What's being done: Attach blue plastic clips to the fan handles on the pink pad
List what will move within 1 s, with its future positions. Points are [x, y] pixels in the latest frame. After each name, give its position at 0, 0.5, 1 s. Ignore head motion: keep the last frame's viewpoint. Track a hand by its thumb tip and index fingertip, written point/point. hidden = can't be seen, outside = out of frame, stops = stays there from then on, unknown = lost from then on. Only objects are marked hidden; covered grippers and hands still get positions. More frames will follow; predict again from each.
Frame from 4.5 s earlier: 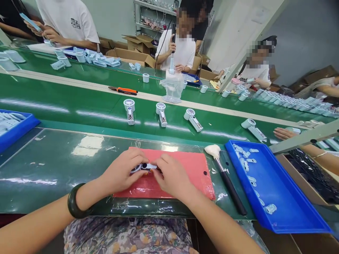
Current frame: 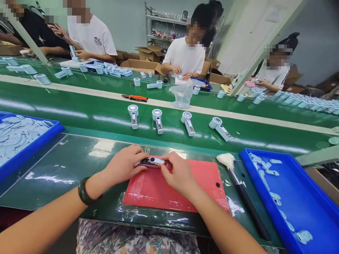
light blue handheld fan: [150, 162] [145, 161] [147, 170]
left hand: [142, 165]/[146, 158] [143, 160]/[146, 162] [141, 173]/[147, 169]
right hand: [160, 164]/[158, 161] [151, 162]/[149, 161] [148, 173]/[143, 166]

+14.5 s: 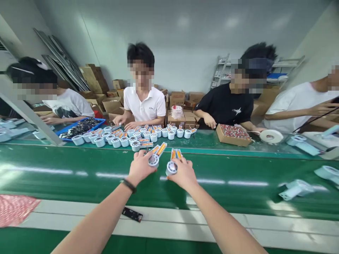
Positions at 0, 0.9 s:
small bunch of fan housings with orange batteries: [155, 156] outside
larger bunch of fan housings with orange batteries: [174, 162] outside
left hand: [152, 169]/[151, 153] outside
right hand: [169, 177]/[171, 162] outside

